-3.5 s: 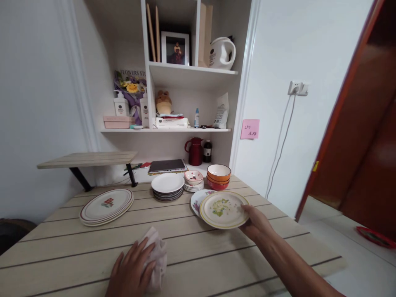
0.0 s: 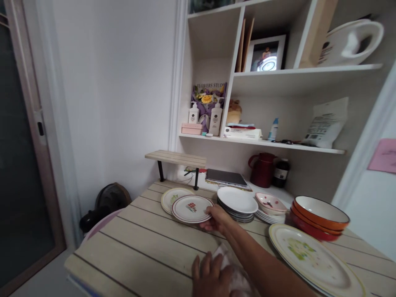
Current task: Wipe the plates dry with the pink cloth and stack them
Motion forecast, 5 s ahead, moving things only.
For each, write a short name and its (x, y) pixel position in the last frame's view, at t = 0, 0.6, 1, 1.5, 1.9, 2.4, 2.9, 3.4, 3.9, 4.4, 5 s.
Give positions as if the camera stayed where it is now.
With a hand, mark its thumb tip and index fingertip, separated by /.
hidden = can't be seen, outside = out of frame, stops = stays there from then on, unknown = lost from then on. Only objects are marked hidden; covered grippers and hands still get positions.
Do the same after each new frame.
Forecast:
red-rimmed plate with red motif: (192, 209) (271, 269) (285, 288) (265, 272) (241, 259) (256, 261) (258, 265) (265, 250) (260, 254) (257, 253) (260, 257)
pink cloth: (230, 266) (217, 271) (233, 261) (236, 260) (246, 262) (239, 230) (254, 239) (234, 243) (229, 227) (264, 260) (233, 252)
left hand: (238, 294)/(233, 271) (208, 262)/(215, 258) (231, 263)/(227, 240) (236, 276)/(233, 243) (239, 275)/(247, 250) (243, 239)/(232, 212) (243, 249)/(255, 229) (233, 247)/(225, 225) (231, 234)/(224, 211) (259, 268)/(259, 240) (235, 263)/(233, 237)
right hand: (202, 207)/(200, 211) (294, 281)/(273, 255) outside/(278, 264) (268, 268)/(248, 244) (259, 243)/(235, 242) (267, 241)/(243, 234) (268, 245)/(247, 235) (277, 238)/(249, 229) (269, 239)/(248, 233) (273, 240)/(247, 237) (272, 239)/(248, 231)

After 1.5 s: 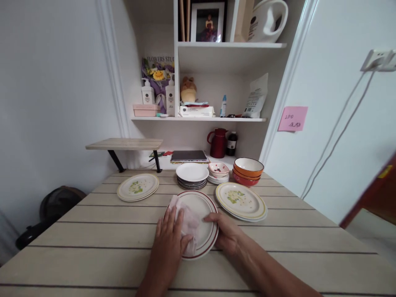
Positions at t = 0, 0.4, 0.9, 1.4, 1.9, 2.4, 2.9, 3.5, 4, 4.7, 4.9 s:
red-rimmed plate with red motif: (193, 224) (179, 221) (186, 219) (188, 222) (197, 208) (193, 212) (191, 212) (192, 214) (187, 224) (194, 215) (194, 213)
pink cloth: (185, 223) (192, 221) (186, 199) (198, 202) (182, 210) (179, 198) (204, 214) (179, 218) (200, 204) (199, 210) (201, 223)
left hand: (186, 234)/(183, 211) (188, 233)/(193, 212) (190, 205)/(181, 186) (190, 212)/(199, 194) (181, 214)/(175, 199) (180, 204)/(174, 186) (200, 222)/(201, 202) (180, 226)/(179, 206) (203, 209)/(202, 190) (197, 214)/(197, 195) (198, 234)/(204, 212)
right hand: (203, 220)/(193, 207) (201, 203)/(183, 209) (203, 200)/(187, 201) (203, 203)/(190, 200) (212, 195)/(194, 196) (207, 198)/(194, 199) (210, 198)/(192, 202) (209, 198)/(193, 198) (206, 203)/(193, 201) (211, 199)/(197, 199) (214, 198)/(198, 201)

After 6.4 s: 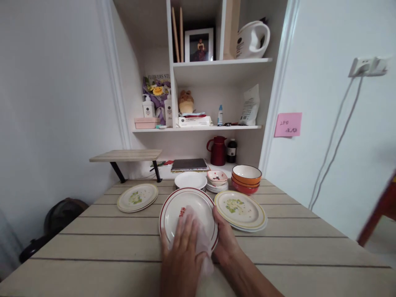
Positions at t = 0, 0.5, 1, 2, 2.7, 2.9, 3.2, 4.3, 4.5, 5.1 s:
red-rimmed plate with red motif: (189, 223) (183, 231) (183, 234) (183, 233) (181, 239) (186, 227) (184, 233) (187, 230) stops
pink cloth: (197, 238) (193, 209) (167, 221) (196, 213) (196, 213) (202, 232) (172, 217) (207, 226) (194, 246) (209, 221)
left hand: (194, 246)/(200, 221) (197, 217)/(196, 198) (168, 222)/(161, 205) (199, 220)/(197, 199) (197, 213)/(194, 194) (201, 240)/(203, 217) (171, 222)/(168, 204) (215, 236)/(208, 210) (194, 255)/(196, 228) (211, 230)/(208, 208)
right hand: (210, 206)/(194, 208) (205, 211)/(192, 209) (200, 211)/(186, 213) (204, 213)/(192, 210) (202, 214)/(190, 212) (209, 208)/(195, 210) (201, 210)/(186, 211) (208, 212)/(198, 213) (207, 210)/(194, 211) (209, 211)/(197, 210)

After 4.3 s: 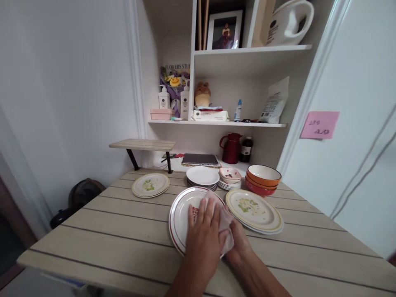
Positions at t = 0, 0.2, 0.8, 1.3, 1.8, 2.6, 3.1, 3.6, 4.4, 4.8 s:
red-rimmed plate with red motif: (197, 222) (197, 222) (198, 222) (196, 228) (204, 214) (200, 220) (208, 217) (209, 241) (217, 250) (214, 250)
pink cloth: (219, 221) (204, 238) (221, 216) (188, 199) (196, 216) (193, 215) (206, 216) (210, 242) (205, 232) (215, 218)
left hand: (226, 232)/(221, 205) (203, 247)/(207, 221) (223, 225)/(221, 203) (191, 203)/(187, 185) (196, 222)/(198, 202) (194, 223)/(197, 202) (182, 203)/(197, 201) (191, 223)/(203, 219) (192, 219)/(211, 223) (195, 223)/(211, 222)
right hand: (220, 208)/(210, 207) (219, 206)/(206, 204) (221, 207)/(210, 204) (213, 205)/(198, 205) (227, 202)/(213, 197) (222, 204)/(205, 201) (228, 206)/(214, 203) (222, 209)/(210, 212) (206, 251)/(196, 228) (223, 224)/(213, 213)

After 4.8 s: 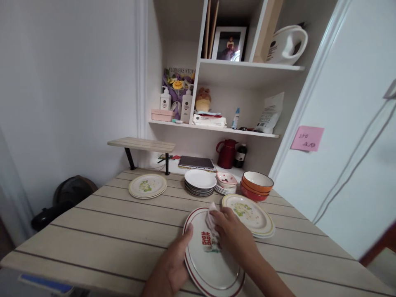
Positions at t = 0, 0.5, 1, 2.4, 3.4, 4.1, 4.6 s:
red-rimmed plate with red motif: (213, 252) (212, 247) (211, 242) (210, 240) (208, 243) (209, 244) (213, 247)
pink cloth: (213, 221) (196, 219) (199, 261) (203, 258) (196, 221) (193, 228) (211, 249)
left hand: (196, 225)/(210, 224) (191, 221)/(207, 223) (192, 222)/(211, 229) (192, 220)/(208, 224) (189, 220)/(202, 216) (190, 219)/(202, 219) (193, 220)/(207, 223)
right hand: (221, 226)/(211, 216) (203, 230)/(190, 214) (211, 280)/(192, 255) (214, 279)/(198, 256) (199, 232)/(196, 209) (204, 240)/(193, 218) (222, 263)/(206, 246)

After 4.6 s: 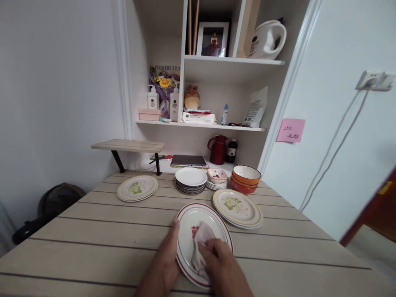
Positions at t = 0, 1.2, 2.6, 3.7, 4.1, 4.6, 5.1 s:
red-rimmed plate with red motif: (204, 244) (199, 240) (198, 239) (198, 235) stops
pink cloth: (202, 247) (214, 233) (199, 215) (187, 239) (208, 222) (185, 215) (184, 243)
right hand: (213, 259)/(197, 244) (217, 233)/(207, 227) (205, 225)/(196, 213) (192, 252)/(180, 236) (212, 233)/(202, 221) (189, 225)/(181, 214) (193, 255)/(182, 235)

